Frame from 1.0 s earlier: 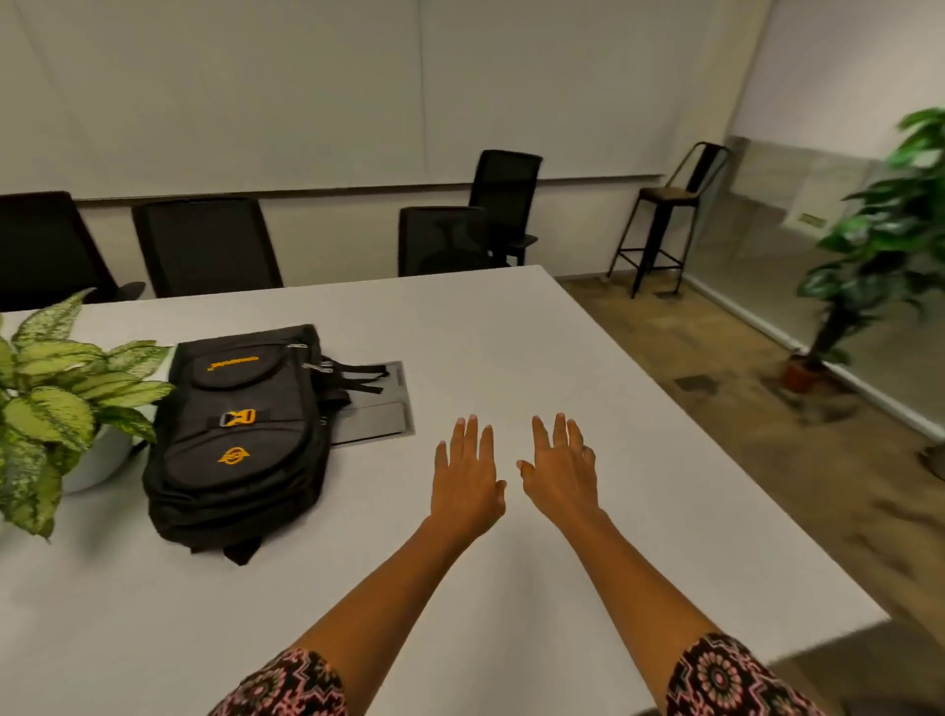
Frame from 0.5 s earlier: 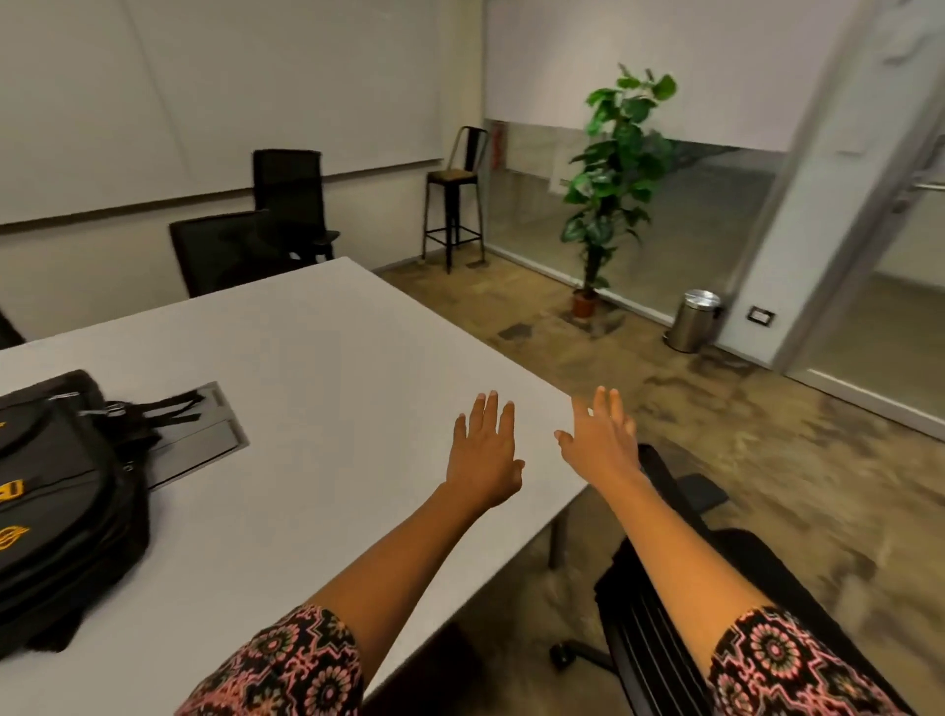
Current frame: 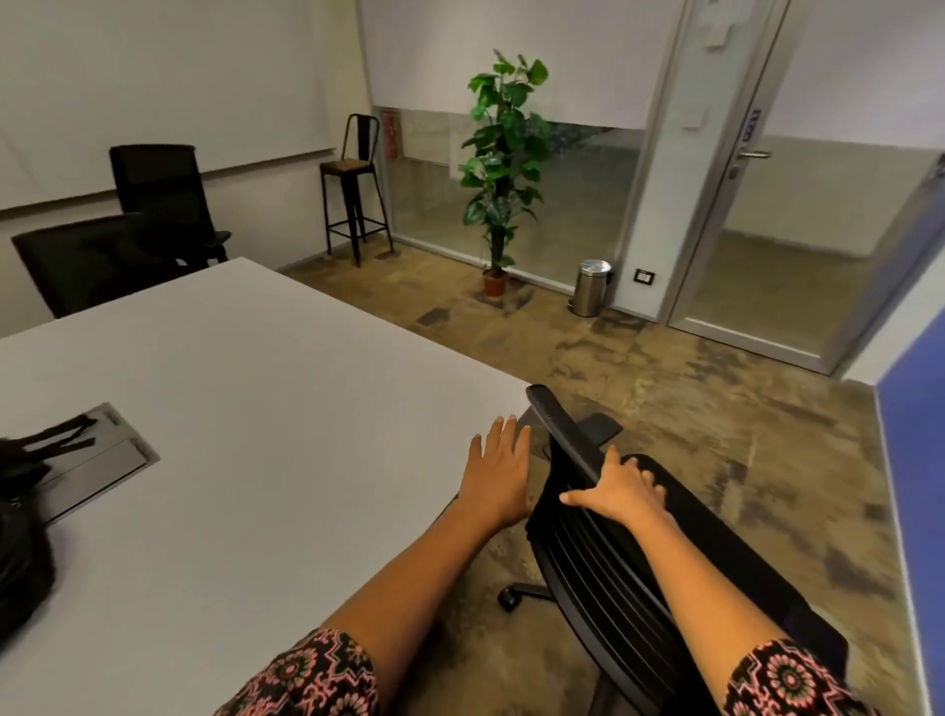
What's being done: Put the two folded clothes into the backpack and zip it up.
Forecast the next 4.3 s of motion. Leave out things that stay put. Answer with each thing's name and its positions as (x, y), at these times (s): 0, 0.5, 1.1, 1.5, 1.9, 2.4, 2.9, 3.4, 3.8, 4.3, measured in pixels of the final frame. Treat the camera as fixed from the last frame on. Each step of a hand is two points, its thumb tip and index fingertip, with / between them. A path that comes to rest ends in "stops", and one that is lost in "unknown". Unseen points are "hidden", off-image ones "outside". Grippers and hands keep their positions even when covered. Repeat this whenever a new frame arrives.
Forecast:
black mesh-back office chair: (650, 568) (711, 612) outside outside outside outside outside outside (470, 687) (436, 645)
left hand: (533, 493)/(528, 423) (598, 555)/(615, 467) (741, 657)/(693, 588) outside/(718, 672) outside outside outside (497, 662)/(455, 687) (421, 603)/(392, 634) (367, 590)/(352, 609)
right hand: (571, 496)/(615, 453) (630, 543)/(638, 494) (763, 634)/(732, 613) (812, 710)/outside outside outside outside (510, 605)/(544, 618) (453, 558)/(481, 567) (418, 546)/(439, 556)

